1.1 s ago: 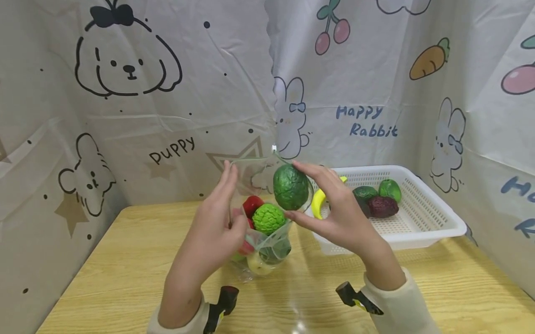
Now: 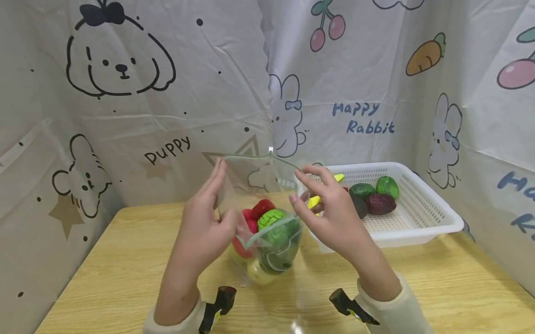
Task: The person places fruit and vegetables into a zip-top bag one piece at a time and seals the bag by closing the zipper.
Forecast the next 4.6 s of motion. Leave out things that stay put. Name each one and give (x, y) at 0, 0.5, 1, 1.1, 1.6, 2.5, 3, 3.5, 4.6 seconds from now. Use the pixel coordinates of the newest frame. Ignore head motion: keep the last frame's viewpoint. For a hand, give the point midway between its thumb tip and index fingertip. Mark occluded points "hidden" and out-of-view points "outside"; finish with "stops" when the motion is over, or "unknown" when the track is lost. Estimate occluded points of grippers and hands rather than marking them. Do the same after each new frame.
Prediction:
wrinkled dark purple fruit: (380, 204) (380, 204) (380, 204) (380, 204) (378, 203) (379, 217) (376, 219) (376, 219) (371, 217)
right hand: (286, 185) (306, 174) (373, 170) (376, 175) (365, 199) (363, 209) (364, 219) (362, 222) (354, 222)

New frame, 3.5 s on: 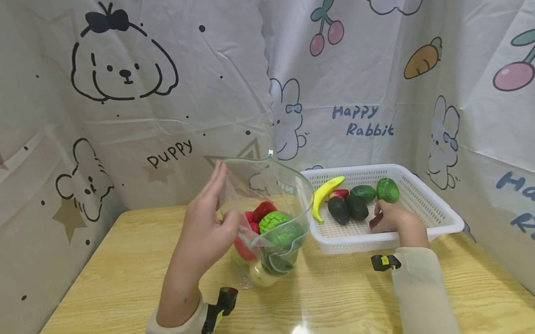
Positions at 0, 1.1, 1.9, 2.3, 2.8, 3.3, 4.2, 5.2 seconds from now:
wrinkled dark purple fruit: (377, 220) (372, 218) (369, 215) (366, 189) (313, 171) (288, 180) (248, 215) (248, 215)
right hand: (363, 223) (355, 223) (351, 214) (345, 186) (304, 178) (278, 189) (273, 201) (262, 217)

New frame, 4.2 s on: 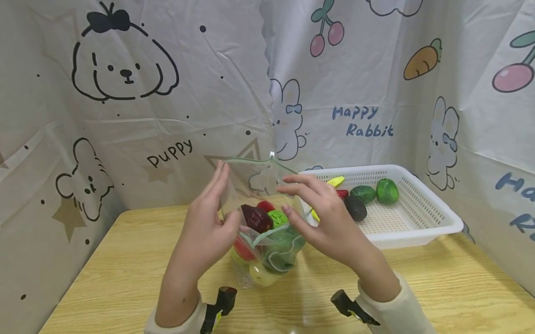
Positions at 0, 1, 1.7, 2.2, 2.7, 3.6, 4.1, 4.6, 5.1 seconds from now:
red and cream fruit: (342, 194) (342, 194) (342, 194) (342, 194) (342, 194) (331, 197) (330, 199) (330, 208) (324, 193)
black avocado: (338, 210) (338, 210) (338, 210) (338, 214) (361, 229) stops
black avocado: (357, 208) (357, 208) (362, 208) (365, 208) (378, 208) (360, 211) stops
right hand: (273, 201) (263, 217) (316, 189) (324, 211) (333, 210) (326, 202) (323, 198) (323, 210) (316, 199)

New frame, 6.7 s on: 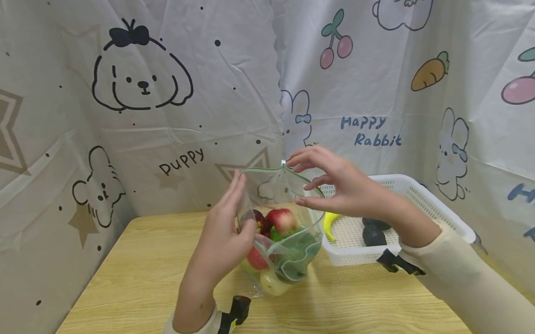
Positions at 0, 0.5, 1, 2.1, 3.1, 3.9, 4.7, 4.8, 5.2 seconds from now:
dark green bumpy avocado: (369, 205) (369, 205) (369, 205) (366, 206) (358, 195) (316, 154) (287, 186) (287, 186) (290, 191)
right hand: (287, 184) (296, 179) (321, 167) (351, 204) (344, 196) (306, 156) (281, 187) (281, 188) (283, 193)

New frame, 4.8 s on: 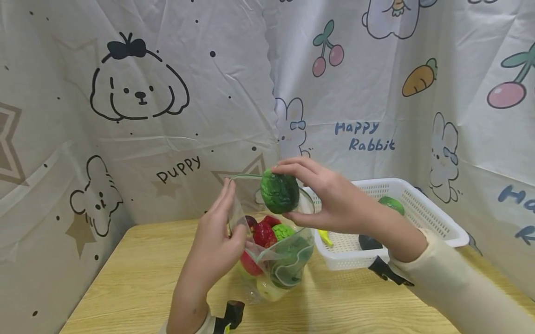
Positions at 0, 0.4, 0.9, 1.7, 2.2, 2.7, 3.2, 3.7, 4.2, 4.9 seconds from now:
dark green bumpy avocado: (280, 190) (283, 196) (288, 195) (284, 220) stops
bright green lime: (391, 206) (391, 206) (391, 206) (391, 206) (390, 206) (389, 206) (389, 208) (402, 225) (401, 227) (401, 230)
right hand: (274, 193) (276, 197) (280, 198) (293, 188) (319, 174) (370, 193) (382, 210) (381, 221) unknown

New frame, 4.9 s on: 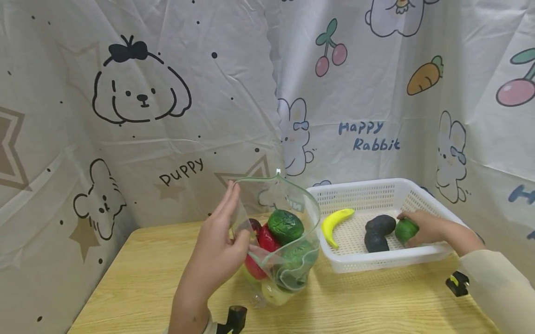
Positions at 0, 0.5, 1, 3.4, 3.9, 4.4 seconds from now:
bright green lime: (407, 231) (399, 213) (339, 173) (281, 234) stops
right hand: (392, 230) (381, 209) (330, 177) (338, 247) (325, 248) unknown

